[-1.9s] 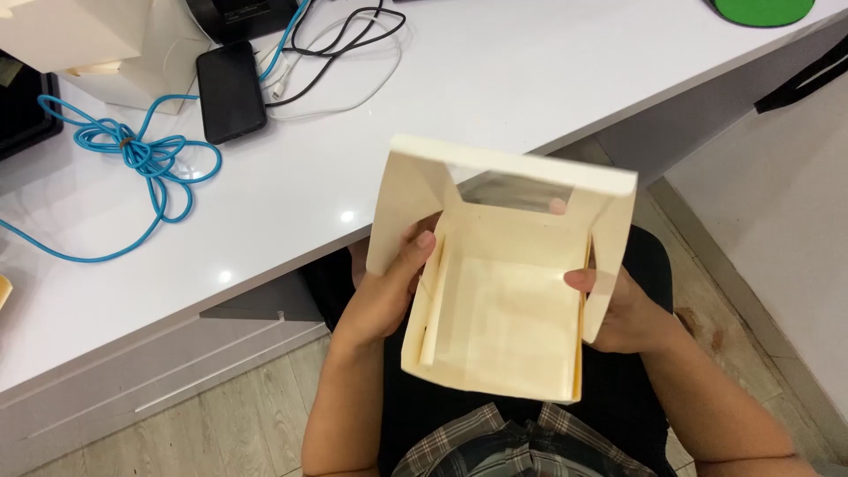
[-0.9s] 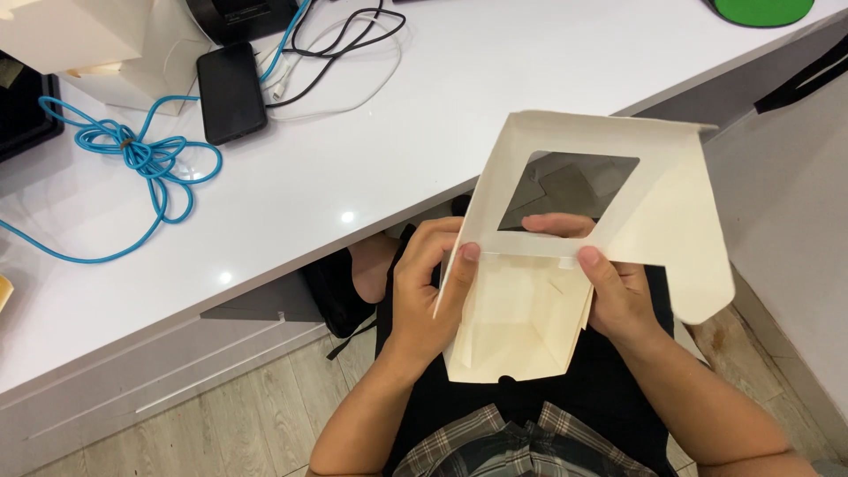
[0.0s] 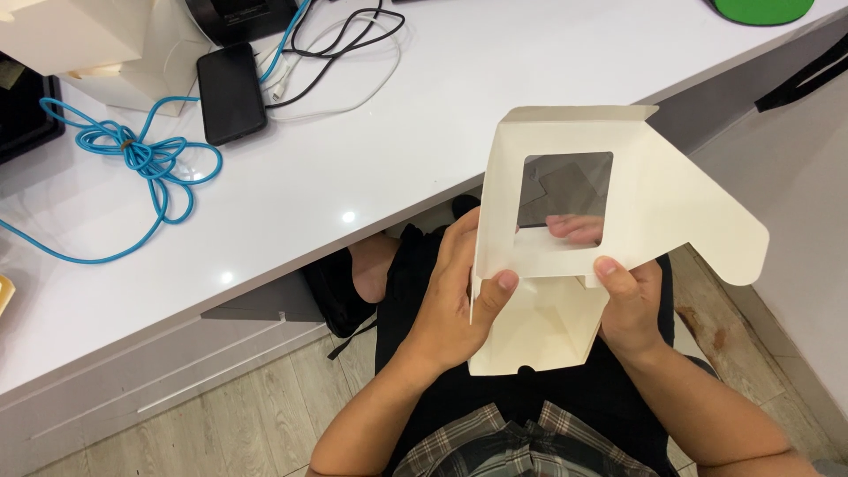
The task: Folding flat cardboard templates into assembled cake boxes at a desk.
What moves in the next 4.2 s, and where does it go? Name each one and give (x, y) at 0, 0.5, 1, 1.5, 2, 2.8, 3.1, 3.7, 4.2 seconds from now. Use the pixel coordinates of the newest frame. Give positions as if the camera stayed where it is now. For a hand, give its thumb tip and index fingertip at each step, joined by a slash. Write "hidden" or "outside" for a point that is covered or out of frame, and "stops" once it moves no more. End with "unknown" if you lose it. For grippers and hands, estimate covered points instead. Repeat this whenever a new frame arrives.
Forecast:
cream cardboard cake box with window lid: (556, 248) (547, 249) (563, 231) (565, 233) (561, 235) stops
left hand: (511, 269)/(512, 221) (495, 266)/(502, 229) (534, 283)/(500, 210) (520, 275)/(501, 220) (506, 278)/(498, 218) (486, 273)/(491, 209) (486, 268)/(488, 208) stops
right hand: (600, 258)/(570, 238) (589, 262)/(555, 240) (603, 240)/(568, 228) (604, 242)/(566, 232) (598, 243)/(560, 233) stops

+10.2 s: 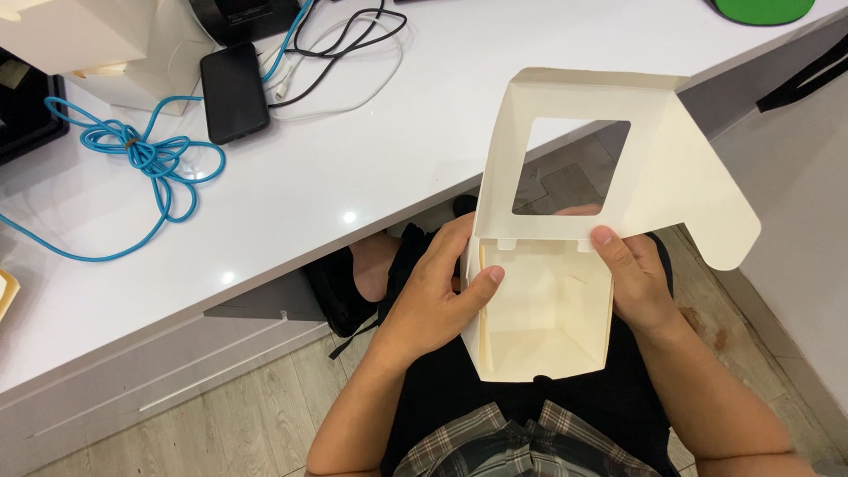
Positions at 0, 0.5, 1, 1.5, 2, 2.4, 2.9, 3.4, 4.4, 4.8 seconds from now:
cream cardboard cake box with window lid: (559, 228) (560, 228) (551, 225) (430, 144) (455, 151) (452, 152) (426, 158) (491, 179) (545, 157) (555, 160)
left hand: (503, 266)/(492, 217) (504, 268)/(493, 217) (479, 249)/(469, 211) (431, 220)/(411, 175) (470, 232)/(461, 191) (496, 244)/(463, 180) (463, 239)/(385, 172) (469, 236)/(434, 171) (426, 236)/(412, 168) (508, 297)/(505, 277)
right hand: (595, 224)/(554, 201) (595, 225)/(555, 202) (595, 228)/(567, 189) (542, 291)/(562, 206) (539, 302)/(585, 190) (532, 297)/(571, 197) (566, 285)/(592, 200) (588, 218)/(525, 220) (582, 238)/(578, 184) (560, 253)/(575, 191)

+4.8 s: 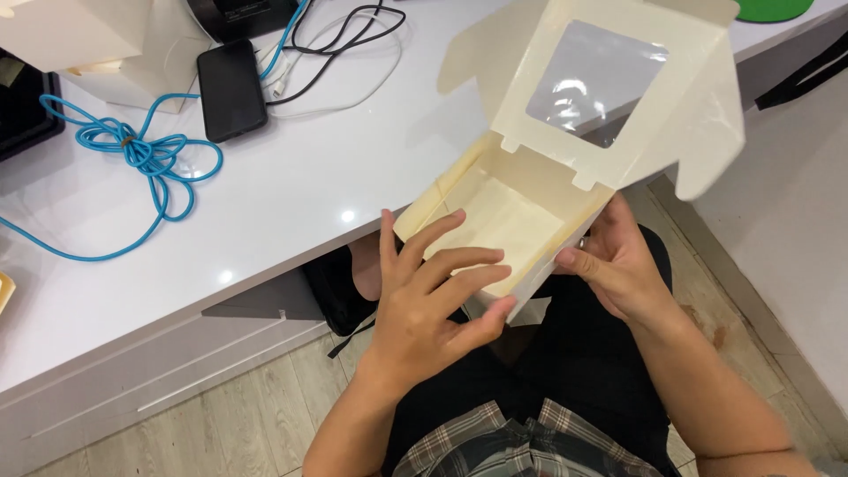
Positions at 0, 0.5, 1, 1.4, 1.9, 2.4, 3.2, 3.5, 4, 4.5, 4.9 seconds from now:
cream cardboard cake box with window lid: (556, 159) (568, 172) (603, 193) (563, 234) (558, 240) (533, 259) (563, 205) (567, 219) (579, 237) (585, 262) (585, 280)
left hand: (509, 296)/(506, 276) (493, 299)/(492, 300) (523, 299)/(513, 297) (538, 309)/(522, 310) (530, 315)/(534, 316) (508, 305)/(510, 271) (414, 289)/(370, 233) (505, 309)/(485, 232) (472, 289)/(460, 234) (461, 290)/(445, 226) (473, 314)/(468, 243)
right hand: (561, 253)/(576, 190) (634, 281)/(676, 192) (611, 306)/(754, 231) (592, 334)/(675, 231) (577, 309)/(644, 219) (547, 321)/(589, 248) (611, 281)/(627, 176) (647, 259)/(595, 183) (637, 276)/(598, 195) (582, 248)/(568, 204) (576, 251)/(567, 205)

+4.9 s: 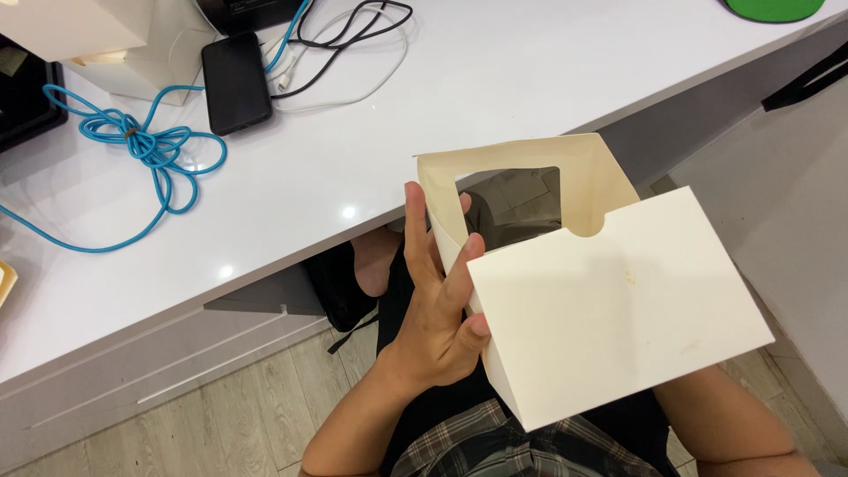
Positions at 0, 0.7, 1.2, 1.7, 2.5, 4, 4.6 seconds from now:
cream cardboard cake box with window lid: (590, 281) (593, 285) (595, 279) (466, 232) (358, 270) (378, 256) (533, 286)
left hand: (479, 315)/(475, 244) (479, 324)/(475, 264) (484, 311)/(438, 226) (474, 346)/(427, 251) (389, 346)/(356, 295) (431, 431)/(335, 342) (501, 354)/(401, 216)
right hand: (579, 251)/(570, 205) (575, 260)/(572, 209) (594, 328)/(592, 220) (637, 307)/(588, 178) outside unknown

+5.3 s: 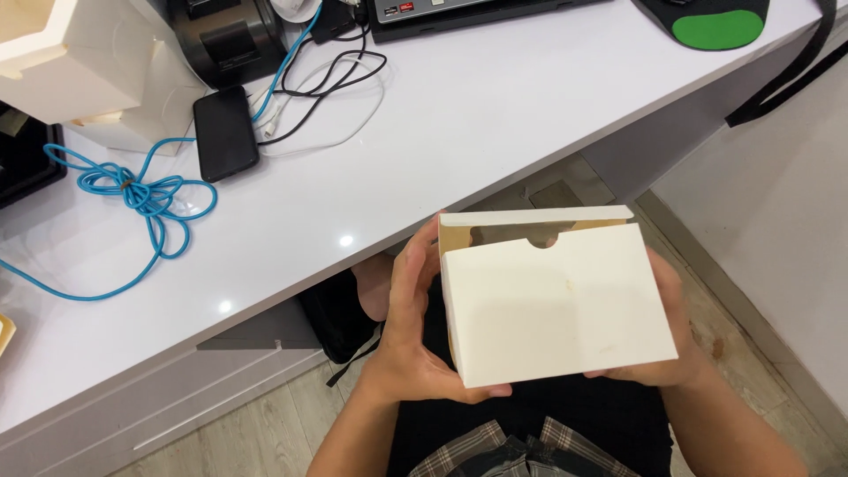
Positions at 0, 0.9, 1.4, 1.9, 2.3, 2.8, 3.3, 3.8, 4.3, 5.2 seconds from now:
cream cardboard cake box with window lid: (553, 299) (569, 321) (513, 325) (447, 293) (458, 285) (560, 350) (497, 397) (458, 405) (467, 376) (551, 379)
left hand: (508, 391)/(417, 244) (523, 386)/(500, 268) (476, 387)/(435, 282) (429, 348)/(349, 268) (440, 359)/(358, 262) (507, 436)/(471, 292) outside/(395, 375) outside/(365, 383) (443, 472)/(364, 345) (488, 468)/(461, 321)
right hand: (588, 378)/(585, 245) (625, 395)/(635, 256) (664, 270)/(601, 156) outside (563, 40)/(560, 18) (637, 444)/(640, 269) (581, 473)/(569, 310) (547, 468)/(514, 319) (554, 436)/(512, 281) (621, 443)/(627, 319)

